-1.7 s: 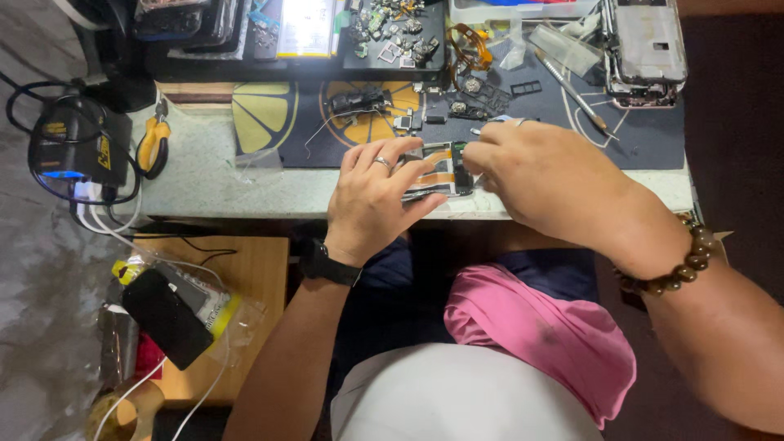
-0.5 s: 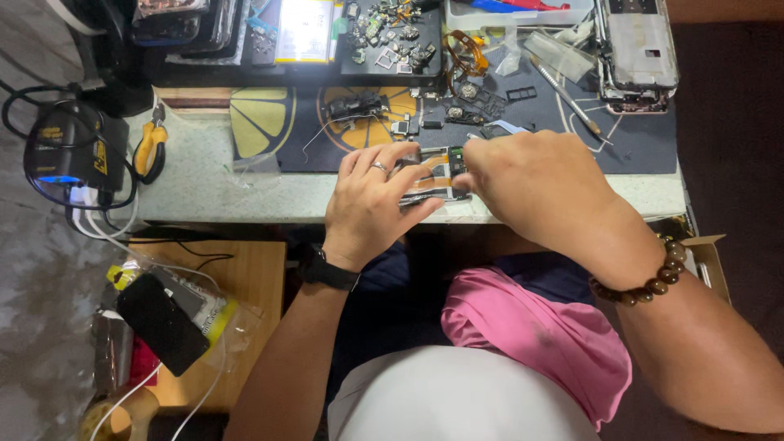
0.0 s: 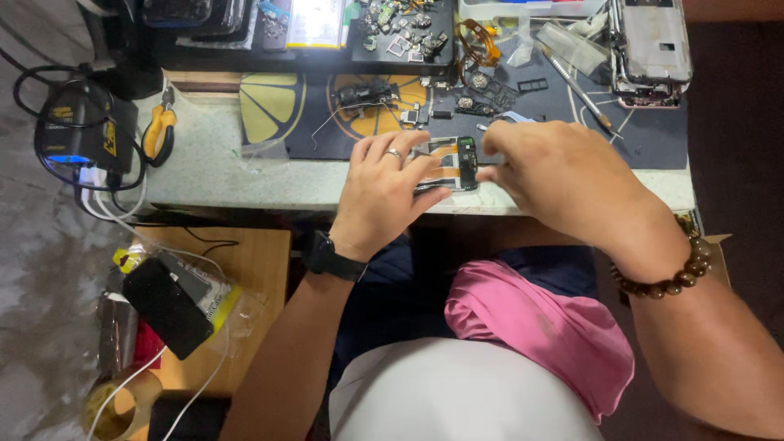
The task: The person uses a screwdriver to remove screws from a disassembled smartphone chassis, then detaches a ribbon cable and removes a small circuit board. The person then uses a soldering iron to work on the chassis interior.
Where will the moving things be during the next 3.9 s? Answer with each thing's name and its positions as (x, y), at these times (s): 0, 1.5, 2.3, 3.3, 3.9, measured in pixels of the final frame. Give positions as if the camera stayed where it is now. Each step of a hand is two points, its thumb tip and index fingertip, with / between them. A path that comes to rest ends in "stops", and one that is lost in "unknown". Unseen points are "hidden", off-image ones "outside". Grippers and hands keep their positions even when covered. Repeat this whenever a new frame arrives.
silver screwdriver with red cap: hidden (545, 176) (541, 165) (545, 153) (525, 153)
left hand: (445, 192)/(436, 160) (467, 93)/(461, 93) (444, 187)/(434, 152) (446, 195)/(431, 171) (445, 191)/(434, 162)
right hand: (486, 175)/(496, 156) (533, 177)/(544, 170) (529, 166)/(540, 161) (537, 154)/(550, 147) (525, 151)/(524, 144)

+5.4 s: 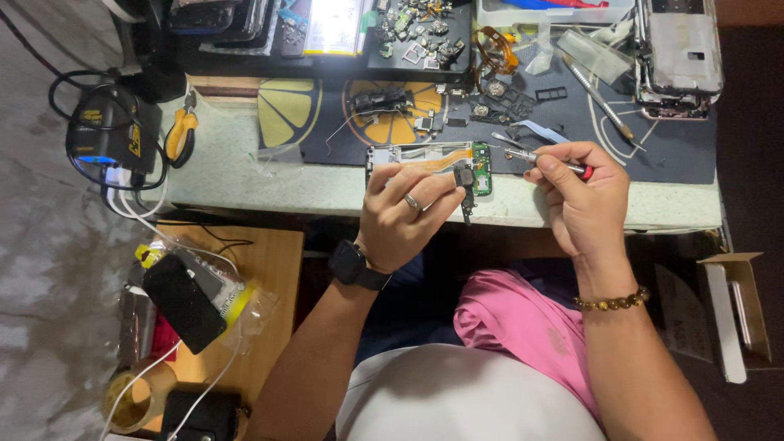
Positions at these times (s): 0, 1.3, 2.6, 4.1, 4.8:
disassembled smartphone chassis: (429, 167) (429, 167) (429, 175) (455, 180) (460, 174)
silver screwdriver with red cap: (543, 160) (539, 160) (541, 164) (567, 78) (568, 89)
black speaker cover module: (466, 189) (359, 118) (371, 108) stops
left hand: (451, 198)/(462, 192) (349, 134)/(344, 124) (402, 210)/(376, 146) (443, 130)/(449, 118) (446, 136)/(453, 115)
right hand: (546, 160)/(549, 153) (547, 160)/(554, 154) (547, 163)/(552, 157) (578, 112)/(571, 106) (489, 183)/(496, 167)

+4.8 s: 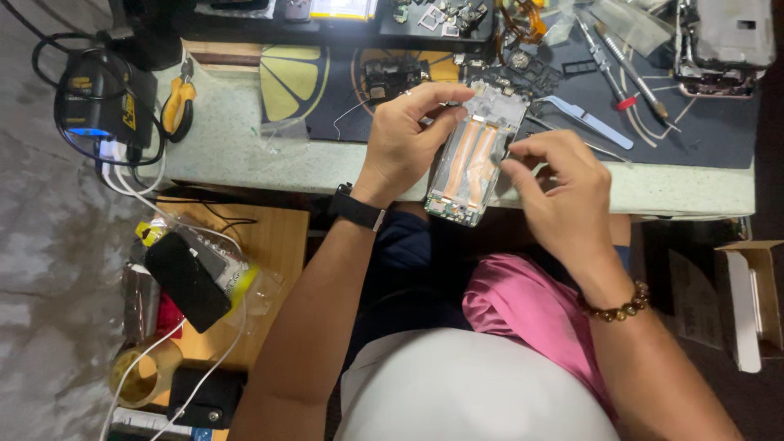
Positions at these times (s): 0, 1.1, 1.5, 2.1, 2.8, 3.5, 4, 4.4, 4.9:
disassembled smartphone chassis: (477, 154) (472, 141) (471, 134) (466, 124) (466, 124) (466, 131) stops
clear plastic film: (474, 163) (474, 163) (471, 142) (461, 135) (466, 130) (465, 132) stops
left hand: (462, 112)/(471, 89) (430, 78)/(487, 49) (434, 75)/(485, 48) (434, 85)/(483, 53) (438, 86)/(479, 60) (438, 86)/(480, 65) (436, 83)/(482, 60) (442, 83)/(486, 62) (443, 82)/(484, 62)
right hand: (507, 165)/(515, 148) (502, 141)/(512, 141) (479, 150)/(481, 144) (454, 136)/(453, 152) (460, 134)/(463, 151) (468, 138)/(468, 148) (459, 142)/(456, 158) (468, 143)/(466, 161) (473, 145)/(471, 162)

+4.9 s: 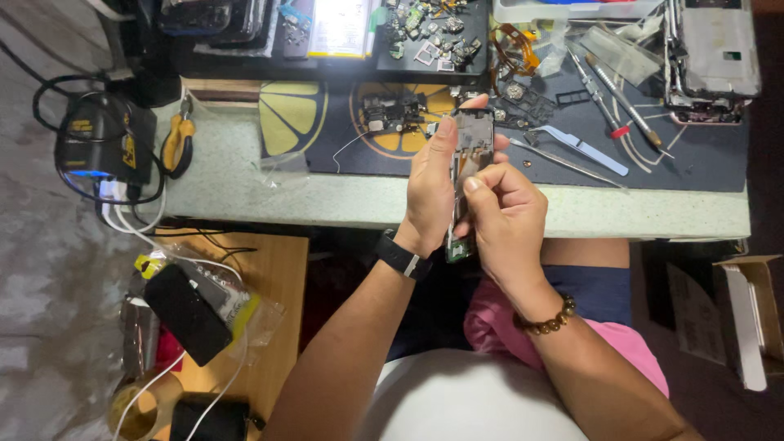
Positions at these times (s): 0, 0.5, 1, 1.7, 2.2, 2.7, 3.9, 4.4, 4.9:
clear plastic film: (470, 172) (468, 172) (472, 169) (474, 181) (474, 188) (466, 183) (468, 180) (474, 183) (477, 172)
left hand: (441, 120)/(480, 98) (438, 120)/(479, 94) (440, 121)/(482, 96) (447, 123)/(485, 103) (444, 124)/(485, 106) (439, 123)/(478, 97) (443, 124)/(482, 98) (426, 126)/(461, 95) (467, 135)/(488, 125)
right hand: (472, 180)/(471, 196) (460, 182)/(462, 203) (464, 184)/(470, 195) (476, 185)/(473, 208) (486, 189)/(483, 210) (461, 201)/(468, 212) (464, 201)/(472, 207) (478, 198)/(483, 208) (465, 188)/(478, 186)

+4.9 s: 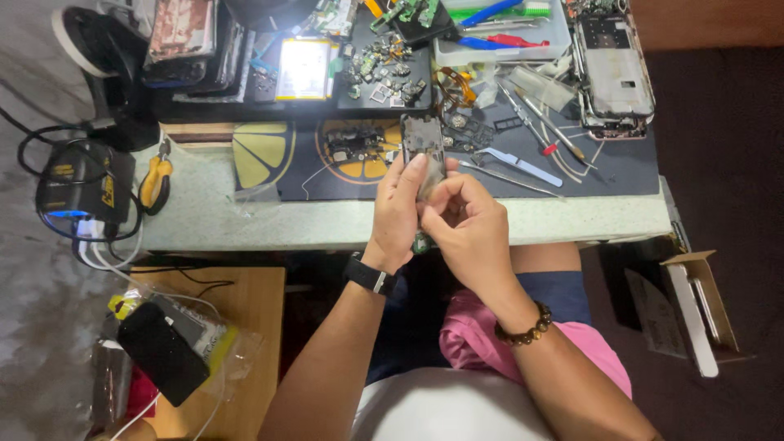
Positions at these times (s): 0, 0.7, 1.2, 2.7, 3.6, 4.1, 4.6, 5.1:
disassembled smartphone chassis: (426, 175) (426, 167) (414, 161) (418, 170) (424, 172) (418, 168) (415, 177) (420, 179)
clear plastic film: (431, 189) (435, 181) (440, 172) (437, 172) (440, 172) (442, 172) (450, 171) (466, 168)
right hand: (422, 204)/(433, 201) (430, 208)/(431, 208) (431, 193)/(435, 202) (446, 190)/(446, 191) (434, 191)/(454, 167) (440, 166)/(447, 178) (454, 163)/(457, 185) (478, 148)/(471, 168)

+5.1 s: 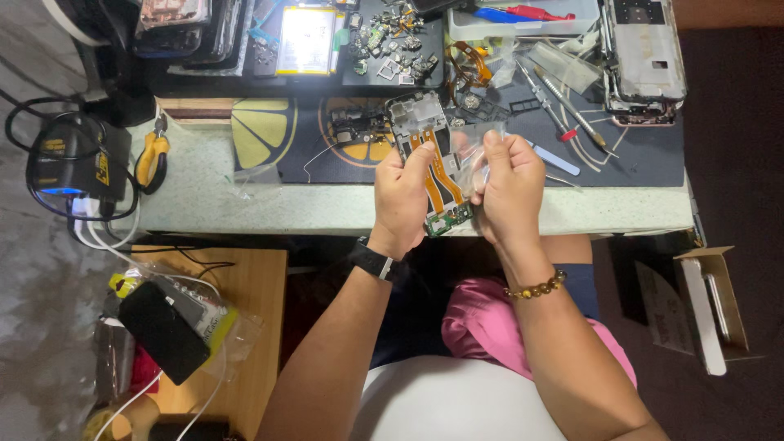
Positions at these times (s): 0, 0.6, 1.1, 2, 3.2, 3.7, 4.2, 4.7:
clear plastic film: (481, 153) (601, 130) (599, 145) (568, 37) (562, 67) stops
orange ribbon cable: (441, 170) (441, 170) (441, 170) (441, 170) (441, 170) (443, 172) (444, 172) (485, 195)
left hand: (429, 146)/(442, 139) (423, 144)/(447, 138) (430, 145)/(454, 137) (434, 143)/(456, 136) (396, 126)/(456, 125) (402, 125)/(452, 125) (399, 123)/(448, 122) (393, 122)/(456, 122)
right hand: (494, 133)/(486, 153) (629, 122)/(614, 127) (615, 146)/(615, 124) (585, 40)/(576, 43) (476, 170)/(475, 155) (455, 152)/(458, 110) (460, 149)/(467, 141) (507, 190)/(510, 191)

